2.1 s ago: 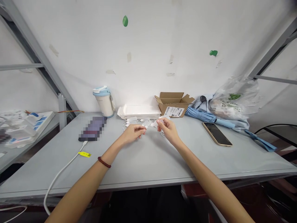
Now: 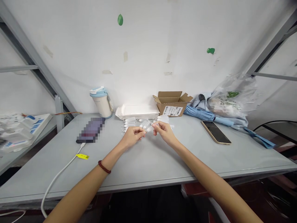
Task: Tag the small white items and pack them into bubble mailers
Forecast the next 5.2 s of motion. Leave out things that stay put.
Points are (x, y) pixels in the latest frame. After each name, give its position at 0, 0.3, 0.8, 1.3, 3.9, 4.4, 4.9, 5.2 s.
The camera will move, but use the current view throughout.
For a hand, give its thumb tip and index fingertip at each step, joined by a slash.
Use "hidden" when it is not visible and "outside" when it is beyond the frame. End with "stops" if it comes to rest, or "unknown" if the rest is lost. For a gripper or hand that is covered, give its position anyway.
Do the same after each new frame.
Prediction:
small white item with string loop: (149, 129) (149, 129) (148, 128) (138, 121) hidden hidden hidden hidden
left hand: (147, 132)/(146, 136) (147, 132)/(146, 135) (146, 131)/(145, 134) (135, 123)/(134, 125) unknown
right hand: (153, 124)/(153, 129) (153, 123)/(155, 131) (152, 124)/(155, 133) (151, 127)/(150, 123) (154, 131)/(145, 130) (151, 129)/(147, 130) (149, 127)/(145, 126) (151, 125)/(148, 126)

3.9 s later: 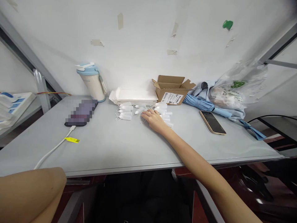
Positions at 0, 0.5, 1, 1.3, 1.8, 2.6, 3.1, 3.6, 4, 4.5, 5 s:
small white item with string loop: hidden hidden (143, 112) (148, 109) (147, 112) (148, 115) (145, 117) (145, 116) (145, 118) stops
right hand: (150, 118)/(142, 116) (148, 116)/(143, 116) (146, 114)/(141, 112) (147, 111)/(145, 112) (150, 109)/(145, 112) (149, 109)/(146, 113) (146, 111)/(145, 115) (146, 111)/(145, 115) (145, 112)/(144, 116) stops

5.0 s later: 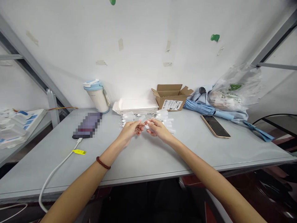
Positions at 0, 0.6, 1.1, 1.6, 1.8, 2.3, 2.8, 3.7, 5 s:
small white item with string loop: (147, 127) (146, 131) (131, 118) (128, 118) (129, 117) (129, 117) hidden hidden hidden
left hand: (143, 120)/(145, 126) (145, 129)/(143, 133) (128, 117)/(128, 119) (123, 119)/(124, 120) (122, 119)/(122, 116) (123, 119)/(125, 115) (130, 119)/(131, 117) (140, 120)/(140, 125) (141, 122)/(139, 127)
right hand: (146, 121)/(146, 124) (145, 126)/(145, 128) (146, 127)/(147, 120) (148, 128)/(144, 123) (150, 126)/(142, 123) (143, 123)/(139, 121) (145, 121)/(143, 116) (146, 115)/(149, 121) (146, 116)/(149, 122)

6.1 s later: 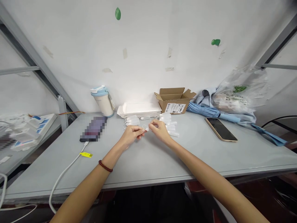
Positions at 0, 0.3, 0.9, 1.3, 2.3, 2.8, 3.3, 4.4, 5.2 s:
small white item with string loop: (147, 129) (147, 127) (144, 125) (142, 123) (133, 126) hidden hidden hidden hidden
left hand: (147, 130)/(146, 134) (146, 128)/(146, 132) (139, 123)/(141, 126) (138, 124)/(137, 127) (126, 124)/(123, 129) (139, 123)/(139, 120) (138, 122)/(138, 122) (137, 119)/(136, 123) (139, 122)/(139, 124)
right hand: (151, 125)/(151, 128) (150, 123)/(152, 127) (155, 119)/(158, 123) (150, 119)/(151, 122) (154, 121)/(149, 118) (154, 118)/(153, 120) (151, 119)/(151, 123) stops

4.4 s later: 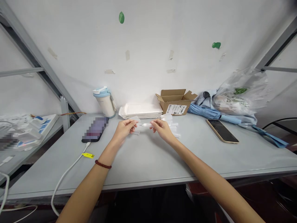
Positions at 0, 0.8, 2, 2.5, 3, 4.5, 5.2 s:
small white item with string loop: (146, 125) (146, 123) (146, 127) (146, 125) (146, 128) (136, 134) (135, 138)
left hand: (139, 120)/(138, 124) (141, 123)/(141, 125) (142, 127)/(140, 130) (140, 123)/(140, 128) (142, 127)/(139, 131) (130, 134)/(126, 138) (129, 122)/(125, 128)
right hand: (151, 121)/(151, 125) (152, 120)/(152, 124) (151, 124)/(149, 128) (150, 123)/(149, 127) (150, 124)/(149, 128) (163, 119)/(159, 118) (159, 125)/(158, 125)

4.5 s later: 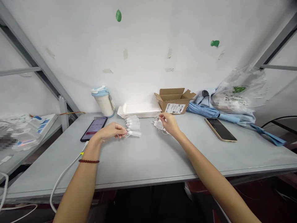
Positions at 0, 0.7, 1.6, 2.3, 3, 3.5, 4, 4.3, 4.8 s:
small white item with string loop: (159, 119) (158, 123) (152, 122) (151, 124) (149, 126) stops
left hand: (128, 133)/(125, 137) (127, 122)/(123, 127) (142, 124)/(141, 123) (147, 128)/(145, 132) stops
right hand: (161, 118)/(158, 117) (158, 124)/(157, 124) (152, 124)/(151, 124) (152, 120)/(153, 125) (151, 122)/(154, 128) (151, 122)/(155, 128) (151, 123)/(155, 129) stops

